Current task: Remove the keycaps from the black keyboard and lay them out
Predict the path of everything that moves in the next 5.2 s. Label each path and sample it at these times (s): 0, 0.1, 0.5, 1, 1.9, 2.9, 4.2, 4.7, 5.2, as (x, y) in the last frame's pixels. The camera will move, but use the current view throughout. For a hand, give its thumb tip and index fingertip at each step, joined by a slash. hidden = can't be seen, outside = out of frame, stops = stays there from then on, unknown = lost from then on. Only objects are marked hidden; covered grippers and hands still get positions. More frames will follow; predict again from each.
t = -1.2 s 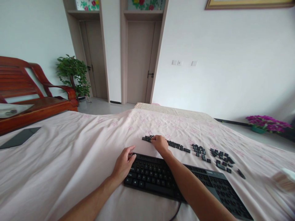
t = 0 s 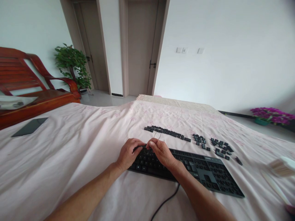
wire keycap puller: (154, 140) (153, 140) (152, 144) (150, 148) (160, 132) hidden hidden hidden hidden
left hand: (141, 146)/(145, 145) (144, 149)/(147, 149) (148, 153)/(149, 154) (148, 152)/(150, 146) (142, 143)/(139, 133) (142, 145)/(144, 137) (144, 148)/(148, 147) (146, 147)/(148, 147) (147, 152)/(149, 154)
right hand: (150, 141)/(147, 147) (148, 143)/(146, 149) (147, 146)/(146, 153) (154, 145)/(148, 147) (157, 134)/(157, 134) (156, 126)/(156, 130) (152, 145)/(147, 148) (151, 145)/(146, 150) (152, 148)/(145, 150)

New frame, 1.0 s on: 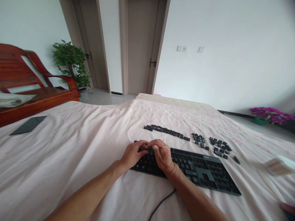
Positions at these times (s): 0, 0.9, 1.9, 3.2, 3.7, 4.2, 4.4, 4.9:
wire keycap puller: (150, 147) (159, 132) hidden hidden hidden hidden hidden hidden
left hand: (147, 152)/(149, 145) (142, 143)/(138, 132) (142, 144)/(143, 137) (144, 147)/(147, 146) (145, 146)/(147, 146) (147, 152)/(149, 154) (150, 153)/(149, 154) (154, 152)/(150, 156)
right hand: (154, 144)/(148, 147) (156, 133)/(156, 134) (156, 126)/(155, 130) (152, 144)/(146, 147) (150, 145)/(146, 150) (152, 147)/(145, 150) (152, 147)/(146, 152) (155, 147)/(148, 152)

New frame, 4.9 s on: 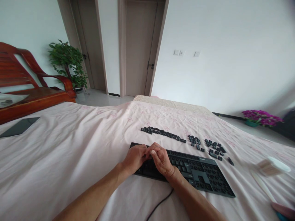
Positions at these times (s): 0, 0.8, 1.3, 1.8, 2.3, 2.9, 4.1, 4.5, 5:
wire keycap puller: hidden (144, 146) (161, 133) hidden hidden hidden (154, 149) (158, 146) (156, 151)
black keycap: hidden (154, 149) (157, 136) (154, 132) stops
left hand: (151, 155)/(147, 158) (145, 148)/(144, 137) (145, 149)/(146, 140) (145, 149)/(148, 144) (145, 150)/(148, 146) (145, 150)/(148, 147) (147, 152)/(150, 152) (148, 153)/(150, 155) (150, 154)/(150, 158)
right hand: (151, 150)/(145, 154) (149, 148)/(148, 147) (160, 135)/(159, 135) (157, 133)/(156, 133) (156, 130)/(156, 132) (157, 134)/(155, 133) (150, 148)/(147, 151) (150, 150)/(150, 155) (150, 155)/(149, 156)

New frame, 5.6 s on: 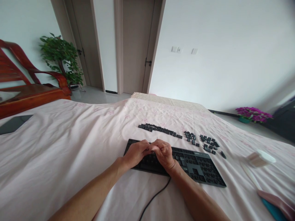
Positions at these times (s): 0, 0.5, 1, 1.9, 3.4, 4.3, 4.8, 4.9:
wire keycap puller: (153, 144) (154, 141) (162, 141) (153, 140) (160, 128) (161, 141) (159, 143) (159, 143)
black keycap: hidden (150, 145) (151, 145) (147, 142) (154, 132) stops
left hand: (154, 151)/(152, 153) (147, 147)/(150, 142) (150, 148)/(151, 146) (149, 144)/(146, 140) (146, 146)/(149, 141) (148, 152)/(153, 149) (150, 154)/(152, 152) (151, 155)/(152, 153)
right hand: (150, 147)/(149, 151) (157, 139)/(151, 139) (162, 136)/(154, 138) (149, 142)/(149, 143) (158, 126)/(157, 130) (155, 145)/(153, 147) (153, 148)/(150, 150) (154, 147)/(151, 149)

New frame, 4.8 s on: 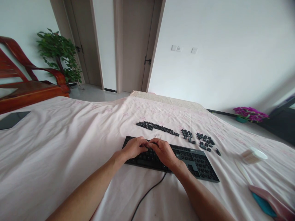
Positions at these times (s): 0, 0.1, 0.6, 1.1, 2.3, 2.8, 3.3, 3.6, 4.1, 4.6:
wire keycap puller: (156, 139) (156, 140) (156, 145) (153, 138) hidden (160, 130) (159, 140) (159, 140) (159, 146) (161, 138)
black keycap: hidden hidden hidden (150, 142) (155, 129) stops
left hand: (147, 150)/(149, 148) (148, 151)/(149, 149) (154, 148)/(151, 149) (148, 146)/(150, 136) (148, 145)/(151, 137) (149, 148)/(153, 139) (149, 148)/(152, 146) (150, 150)/(152, 149) (157, 150)/(154, 152) (152, 146)/(154, 142)
right hand: (150, 144)/(147, 146) (150, 144)/(148, 145) (155, 144)/(151, 148) (155, 139)/(151, 139) (157, 129)/(156, 130) (159, 126)/(153, 129) (157, 139)/(151, 142) (156, 140)/(150, 144) (158, 143)/(152, 147) (159, 143)/(151, 140)

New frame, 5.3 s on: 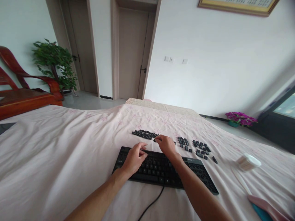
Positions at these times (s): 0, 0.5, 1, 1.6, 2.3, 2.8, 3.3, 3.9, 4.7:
wire keycap puller: (158, 139) (157, 137) (162, 140) (157, 154) (156, 158) (163, 157) (161, 149) (155, 154) (160, 137)
black keycap: hidden hidden hidden hidden hidden hidden hidden (152, 154) (157, 140)
left hand: (145, 154)/(147, 145) (145, 154)/(147, 146) (145, 155)/(149, 149) (147, 160)/(151, 156) (153, 164)/(152, 161) (156, 161)/(155, 161) (149, 158)/(154, 148) (148, 155)/(151, 146) (149, 156)/(154, 150)
right hand: (157, 139)/(156, 140) (155, 138)/(154, 139) (158, 136)/(152, 139) (154, 153)/(152, 158) (153, 157)/(150, 160) (162, 153)/(156, 160) (161, 149)/(155, 144) (156, 156)/(156, 157) (158, 138)/(158, 140)

